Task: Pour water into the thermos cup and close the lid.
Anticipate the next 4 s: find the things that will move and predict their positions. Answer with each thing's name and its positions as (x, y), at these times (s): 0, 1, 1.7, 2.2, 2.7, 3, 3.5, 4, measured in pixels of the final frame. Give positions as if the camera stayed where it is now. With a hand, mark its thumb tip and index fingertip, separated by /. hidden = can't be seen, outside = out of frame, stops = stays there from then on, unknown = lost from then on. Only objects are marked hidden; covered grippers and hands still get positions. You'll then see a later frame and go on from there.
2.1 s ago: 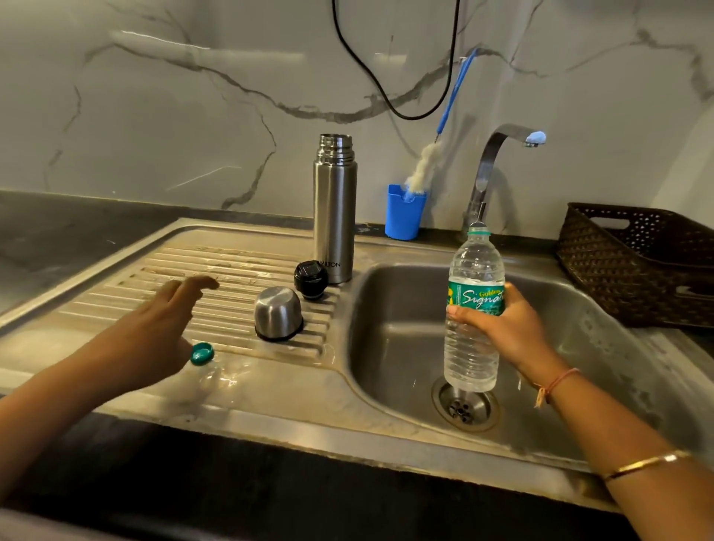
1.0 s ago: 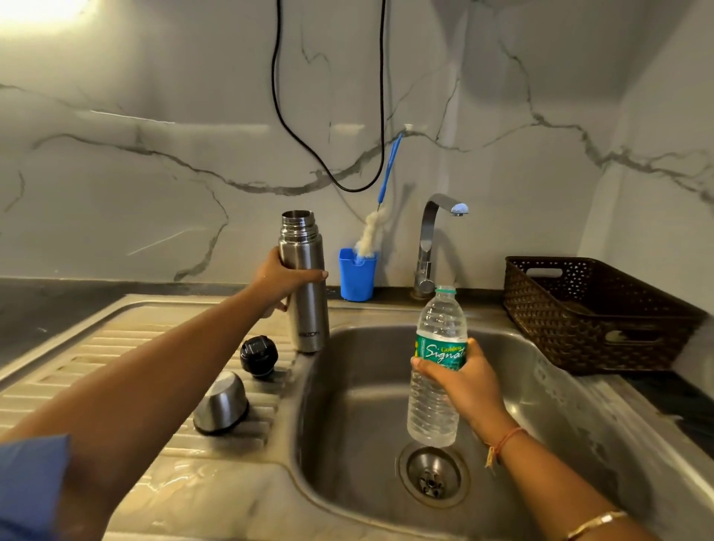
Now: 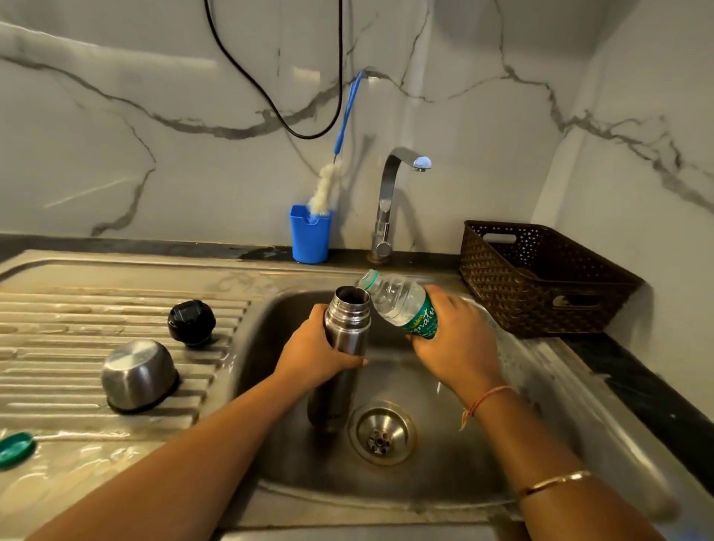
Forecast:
stainless steel thermos: (339, 364) (320, 374) (326, 371) stops
clear plastic water bottle with green label: (426, 319) (428, 318) (431, 318) (436, 315) (439, 313) stops
left hand: (369, 362)/(342, 314) (349, 369)/(319, 326) (355, 370)/(327, 323) stops
right hand: (409, 339)/(418, 293) (423, 343)/(420, 293) (428, 345)/(421, 292) (433, 344)/(425, 287) (435, 344)/(425, 285) stops

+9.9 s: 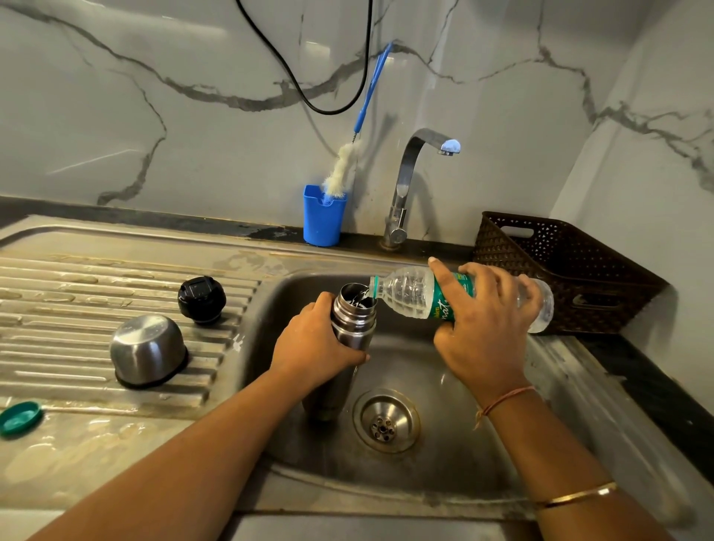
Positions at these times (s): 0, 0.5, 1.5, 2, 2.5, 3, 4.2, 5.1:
clear plastic water bottle with green label: (462, 297) (461, 294) (461, 292) (461, 291) (462, 275) (449, 241) (433, 191) (447, 247)
left hand: (370, 354)/(344, 307) (373, 354)/(346, 304) (368, 350)/(341, 301) (368, 350)/(341, 302) (371, 352)/(343, 300) (374, 351)/(344, 302) (372, 349)/(342, 303) (364, 337)/(329, 291)
right hand: (454, 324)/(443, 259) (453, 322)/(442, 257) (455, 323)/(441, 255) (455, 321)/(438, 253) (463, 306)/(435, 242) (460, 271)/(410, 222) (434, 207)/(392, 174) (436, 274)/(417, 211)

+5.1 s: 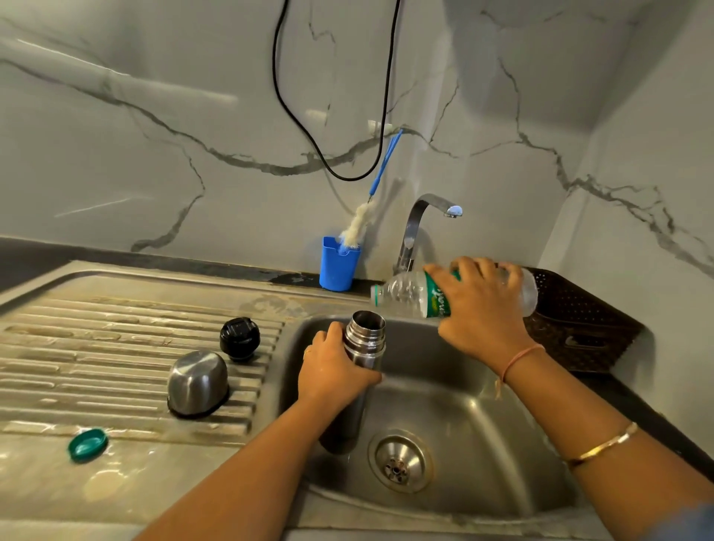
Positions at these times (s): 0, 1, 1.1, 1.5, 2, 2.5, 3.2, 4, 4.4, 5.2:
stainless steel thermos: (353, 385) (232, 293) (192, 292) (98, 279) (85, 287) stops
clear plastic water bottle with green label: (455, 293) (440, 344) (433, 345) (419, 351) (399, 352) (403, 357) (388, 362) (391, 344) (388, 354) (393, 356)
small green bottle cap: (88, 444) (88, 444) (88, 444) (88, 444) (88, 444) (88, 444) (227, 357) (361, 272) (361, 277) (367, 269)
left hand: (385, 373)/(352, 331) (270, 231)/(242, 200) (233, 231)/(209, 200) (139, 238)/(88, 201) (118, 249)/(64, 216) (112, 354)/outside (252, 387)/(267, 369) (361, 272)/(360, 262) (355, 270)/(367, 261) (364, 269)/(374, 255)
right hand: (447, 316)/(429, 263) (409, 351)/(434, 322) (404, 355)/(429, 325) (389, 362)/(415, 332) (369, 365)/(395, 328) (377, 369)/(404, 326) (361, 378)/(382, 327) (366, 355)/(395, 306) (360, 361)/(378, 317) (372, 365)/(373, 330)

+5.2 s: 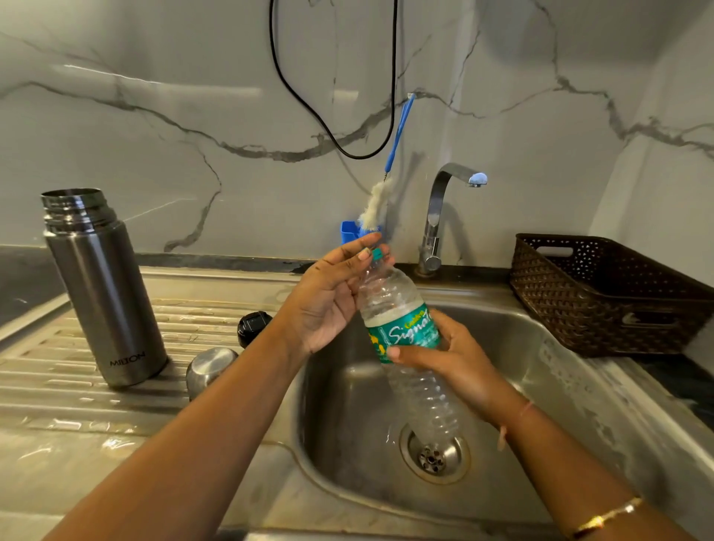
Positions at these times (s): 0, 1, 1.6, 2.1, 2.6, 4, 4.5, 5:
clear plastic water bottle with green label: (411, 347) (406, 334) (405, 361) (424, 330) (317, 338) hidden hidden (175, 245)
small green bottle cap: (374, 254) hidden hidden (384, 258) (309, 235) hidden hidden (162, 190)
left hand: (371, 255)/(383, 238) (383, 244)/(391, 247) (394, 263)/(410, 274) (408, 282)/(399, 265) (327, 340)/(317, 300) unknown
right hand: (386, 359)/(388, 319) (372, 350)/(389, 304) (380, 380)/(376, 331) (393, 339)/(417, 298) (313, 384)/(337, 297) (215, 454)/(269, 386) stops

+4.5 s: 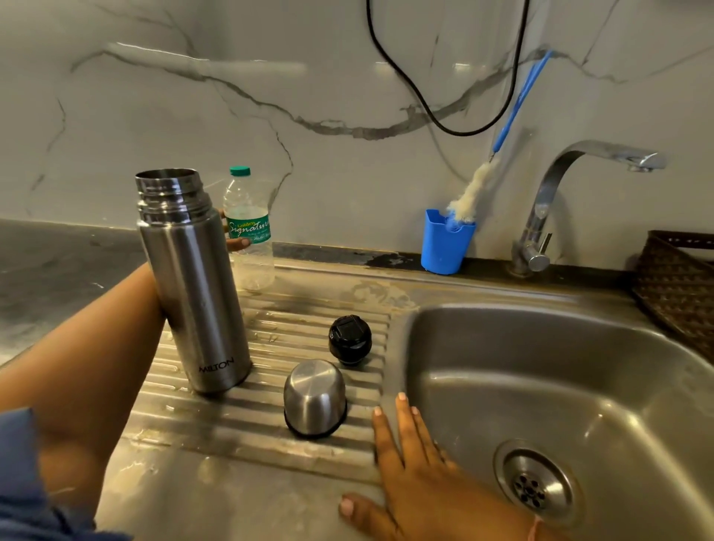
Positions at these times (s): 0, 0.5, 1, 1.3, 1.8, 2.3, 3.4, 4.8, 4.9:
stainless steel thermos: (194, 287) (194, 287) (194, 287) (197, 285) (191, 289) (169, 352) (506, 380) (526, 400) (526, 401)
black thermos stopper: (350, 339) (350, 339) (350, 339) (350, 339) (352, 344) (430, 333) (584, 273) (584, 317) (606, 323)
right hand: (342, 507)/(365, 404) (334, 500)/(370, 404) (360, 439)/(376, 414) (356, 326)/(345, 303) (342, 340)/(327, 323) (421, 311)/(408, 300) (575, 251)/(558, 232) (551, 317)/(549, 303) (570, 324)/(565, 298)

